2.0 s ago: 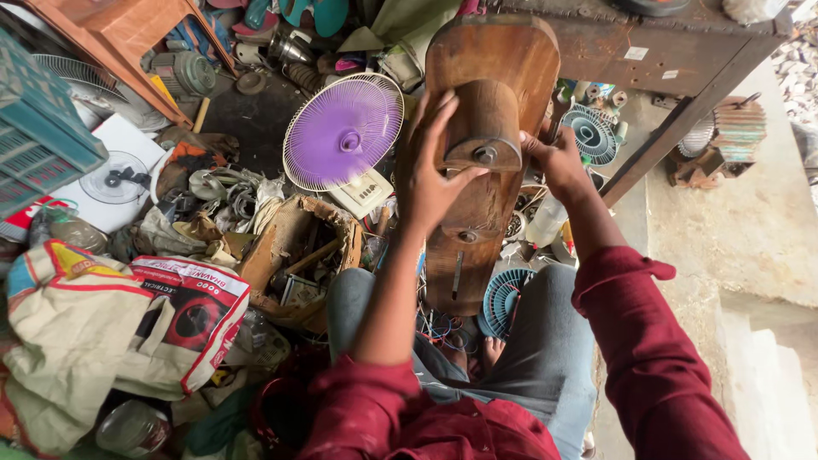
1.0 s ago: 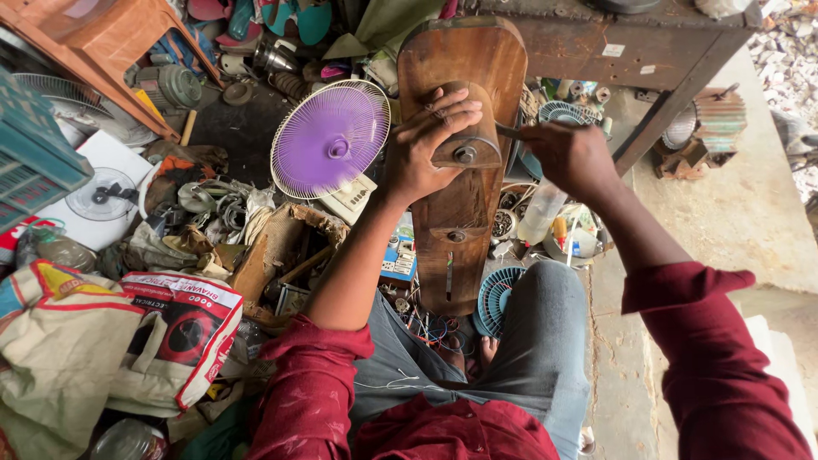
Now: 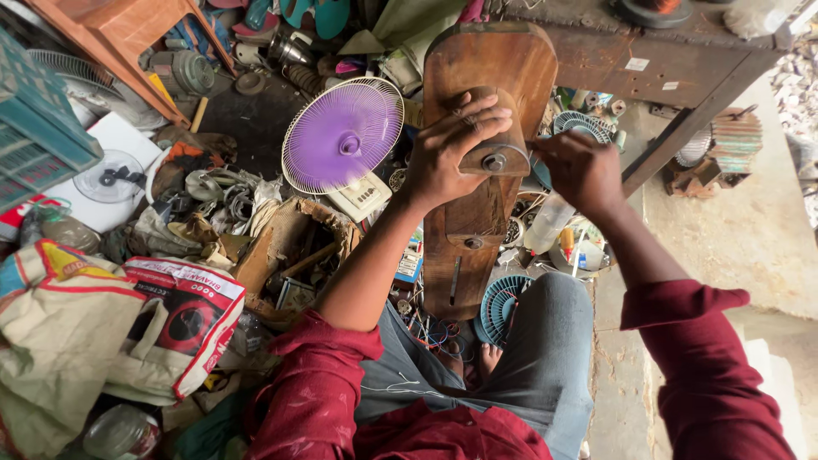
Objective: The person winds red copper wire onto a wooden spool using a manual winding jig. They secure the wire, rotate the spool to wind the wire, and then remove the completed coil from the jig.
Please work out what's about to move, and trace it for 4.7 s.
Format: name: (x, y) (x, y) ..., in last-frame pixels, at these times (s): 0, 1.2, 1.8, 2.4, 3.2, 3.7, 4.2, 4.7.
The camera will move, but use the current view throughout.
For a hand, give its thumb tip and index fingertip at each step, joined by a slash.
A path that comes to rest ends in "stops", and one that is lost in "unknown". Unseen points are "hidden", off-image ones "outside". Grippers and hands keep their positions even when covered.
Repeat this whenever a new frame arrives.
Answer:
wooden winding jig: (481, 169) (456, 174) (438, 183) (434, 175) (438, 185) (443, 184) stops
metal wrench: (532, 151) (508, 192) (480, 171) hidden hidden hidden hidden hidden
left hand: (503, 161)/(505, 124) (365, 163)/(375, 122) (341, 170)/(363, 133) (342, 176)/(348, 142) (336, 184)/(357, 153) (349, 194)/(350, 161) (369, 190)/(372, 161) (366, 191)/(370, 159)
right hand: (539, 152)/(535, 146) (504, 219)/(502, 175) (501, 212)/(492, 168) (489, 170)/(477, 155) (474, 188)/(469, 168) (482, 196)/(475, 194) (485, 196)/(472, 180) (497, 191)/(494, 191)

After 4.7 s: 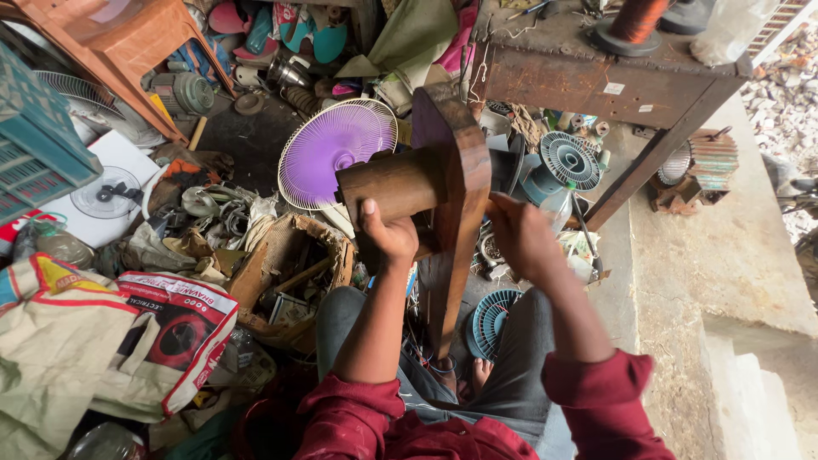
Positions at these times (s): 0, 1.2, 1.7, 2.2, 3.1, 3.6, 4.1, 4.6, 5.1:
wooden winding jig: (445, 198) (424, 198) (436, 203) (441, 209) (467, 199) (469, 201) (467, 197) (466, 195) (448, 194)
metal wrench: hidden (473, 189) (504, 148) (526, 119) (550, 211) (549, 213) (544, 228) (504, 384) (493, 203)
left hand: (367, 206)/(370, 176) (376, 181)/(395, 161) (391, 194)/(402, 173) (422, 196)/(411, 182) (466, 220)/(448, 174) (451, 189)/(479, 142) (497, 137)/(507, 80) (494, 112)/(483, 90) (480, 88)/(457, 128)
right hand: (491, 206)/(488, 207) (445, 208)/(480, 240) (521, 191)/(520, 210) (671, 27)/(603, 60) (503, 121)/(503, 135) (508, 121)/(504, 131) (507, 141)/(507, 146) (502, 286)/(494, 311) (512, 208)/(499, 223)

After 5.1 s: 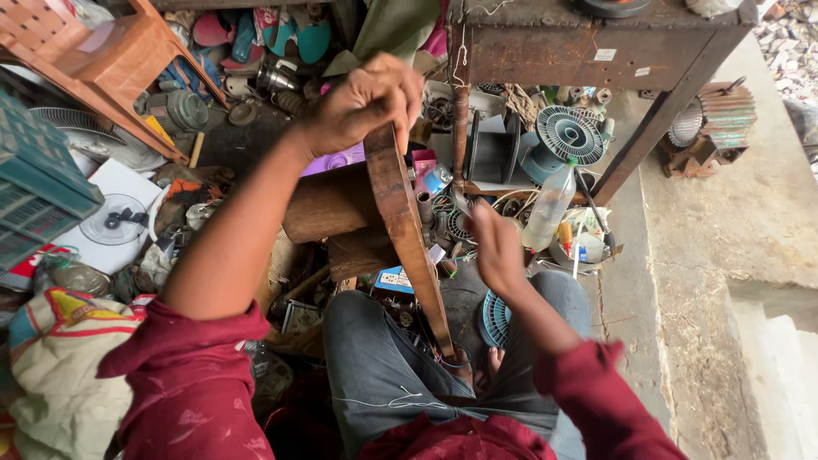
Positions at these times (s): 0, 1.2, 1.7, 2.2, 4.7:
wooden winding jig: (390, 217) (386, 219) (387, 215) (358, 153) hidden
metal wrench: (464, 207) (422, 191) (475, 70) outside hidden
left hand: (400, 107)/(396, 145) (391, 88)/(395, 136) (398, 155)/(390, 102) (365, 114)/(358, 18) unknown
right hand: (483, 211)/(474, 226) (396, 274)/(428, 179) (447, 171)/(438, 148) outside (506, 278)/(508, 283)

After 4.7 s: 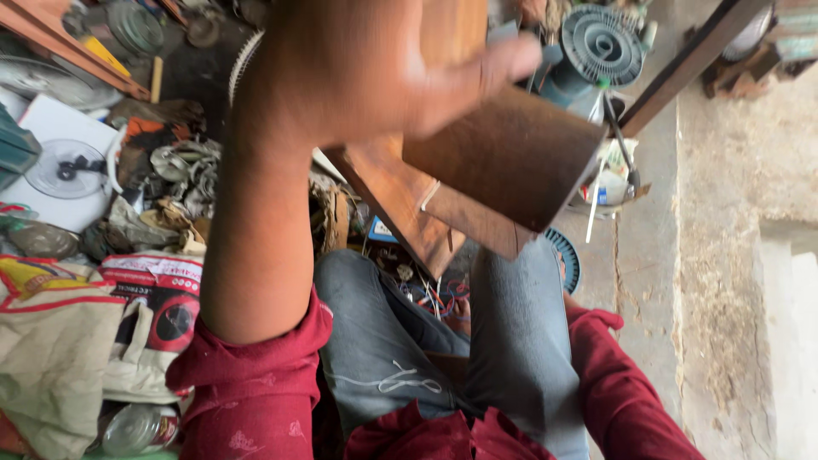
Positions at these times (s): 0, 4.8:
right hand: (526, 252)/(528, 259) (551, 46)/(550, 7)

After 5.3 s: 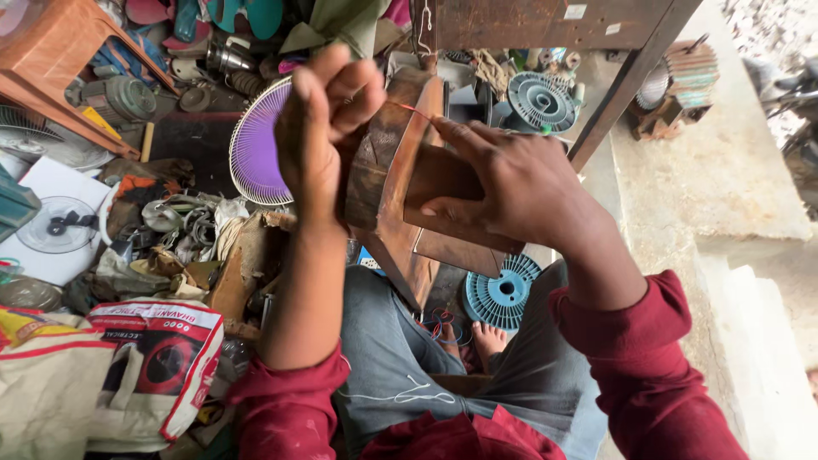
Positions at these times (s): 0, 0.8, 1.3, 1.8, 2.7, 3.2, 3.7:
wooden winding jig: (412, 192) (425, 179) (440, 164) (444, 165) (439, 161) stops
thin red copper wire: (412, 111) (436, 87) (447, 76) (448, 78) (442, 66) (442, 70) (453, 77)
left hand: (303, 82)/(340, 47) (386, 164)/(381, 150) (403, 161)/(406, 149) (399, 124)/(396, 110) (381, 130)/(398, 116) (381, 105)/(394, 92) (395, 149)/(397, 141)
right hand: (431, 216)/(439, 112) (447, 208)/(440, 103) (472, 195)/(472, 87) (471, 191)/(477, 107) (472, 171)/(477, 106) (473, 172)/(470, 102) (482, 181)/(474, 85)

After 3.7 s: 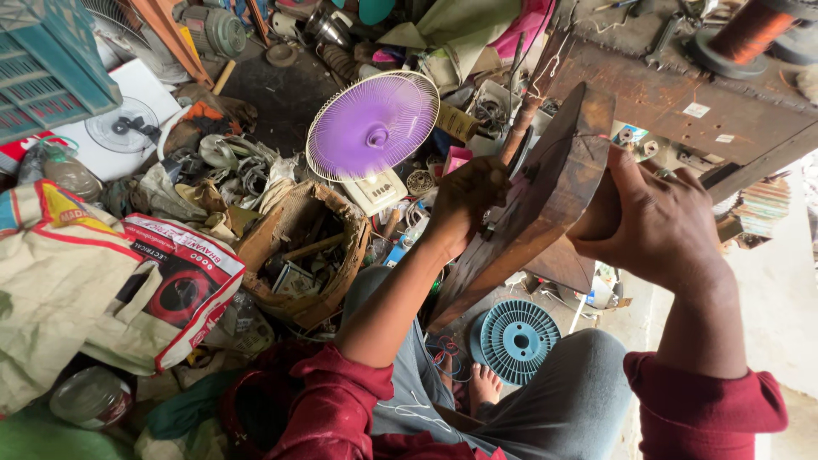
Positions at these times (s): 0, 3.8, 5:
wooden winding jig: (543, 207) (596, 193) (581, 208)
thin red copper wire: (593, 137) (465, 253) (499, 252)
left hand: (503, 180)/(507, 174) (566, 153)/(561, 181) (572, 167)/(557, 188)
right hand: (581, 242)/(613, 152) (449, 388)/(450, 381) (560, 186)/(553, 181)

